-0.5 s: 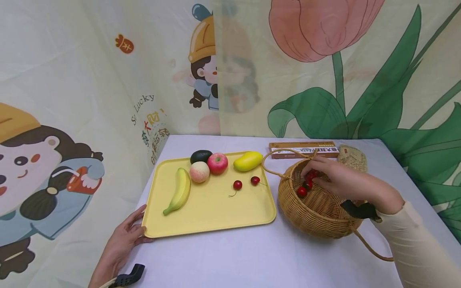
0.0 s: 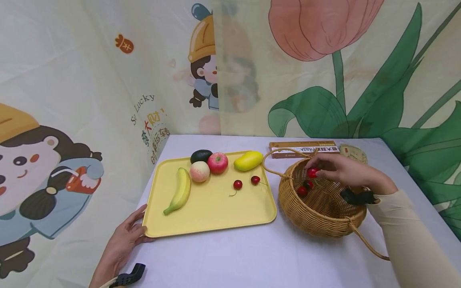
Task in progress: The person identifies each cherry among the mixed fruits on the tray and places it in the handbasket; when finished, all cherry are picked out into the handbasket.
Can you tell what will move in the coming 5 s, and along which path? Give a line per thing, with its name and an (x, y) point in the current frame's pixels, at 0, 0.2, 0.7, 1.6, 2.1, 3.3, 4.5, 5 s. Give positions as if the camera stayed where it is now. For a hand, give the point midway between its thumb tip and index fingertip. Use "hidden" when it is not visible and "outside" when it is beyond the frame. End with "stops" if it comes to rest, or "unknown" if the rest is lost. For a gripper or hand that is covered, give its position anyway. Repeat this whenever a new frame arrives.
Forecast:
red cherry: (312, 173) (309, 173) (308, 175) (309, 175) hidden (317, 188) stops
right hand: (311, 172) (308, 172) (308, 175) (306, 184) (312, 187) (311, 186) (267, 185) (233, 194)

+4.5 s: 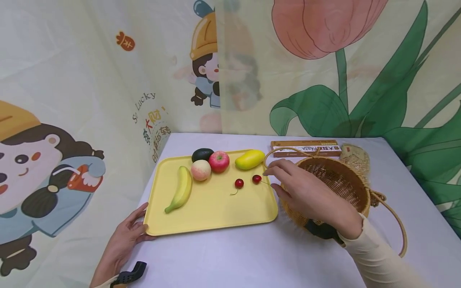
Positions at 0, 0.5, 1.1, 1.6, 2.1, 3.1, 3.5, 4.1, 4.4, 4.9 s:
right hand: (269, 185) (235, 193) (225, 186) (231, 186) (231, 187) (229, 192) (233, 200) (242, 208) (248, 212) (262, 217)

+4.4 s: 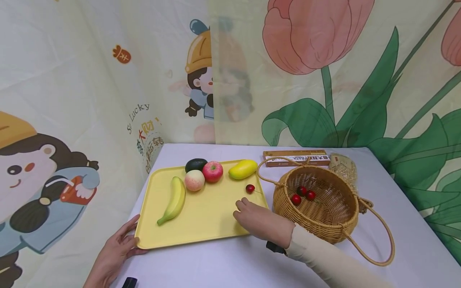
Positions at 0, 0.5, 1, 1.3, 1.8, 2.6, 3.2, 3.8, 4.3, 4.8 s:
red cherry: hidden hidden hidden hidden (305, 185) (301, 166) (299, 184) (298, 184) (300, 188) (302, 193)
right hand: (242, 220) (257, 225) (275, 222) (290, 209) (303, 189) (299, 166) (297, 184) (294, 193) unknown

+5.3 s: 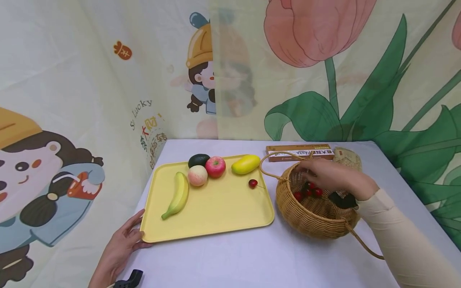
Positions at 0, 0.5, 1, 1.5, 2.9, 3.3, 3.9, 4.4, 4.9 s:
right hand: (298, 177) (272, 188) (249, 196) (244, 185) (245, 184) (237, 190) (235, 201) (243, 210) (263, 207)

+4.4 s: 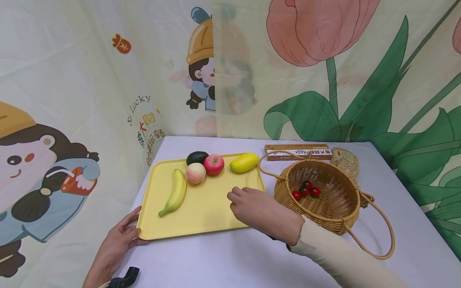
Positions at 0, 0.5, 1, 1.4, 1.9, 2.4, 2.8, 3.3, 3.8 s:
red cherry: hidden hidden hidden hidden (309, 172) (304, 173) (301, 184) hidden hidden
right hand: (242, 209) (262, 206) (286, 195) (301, 184) (306, 177) (302, 173) (296, 185) (294, 189) unknown

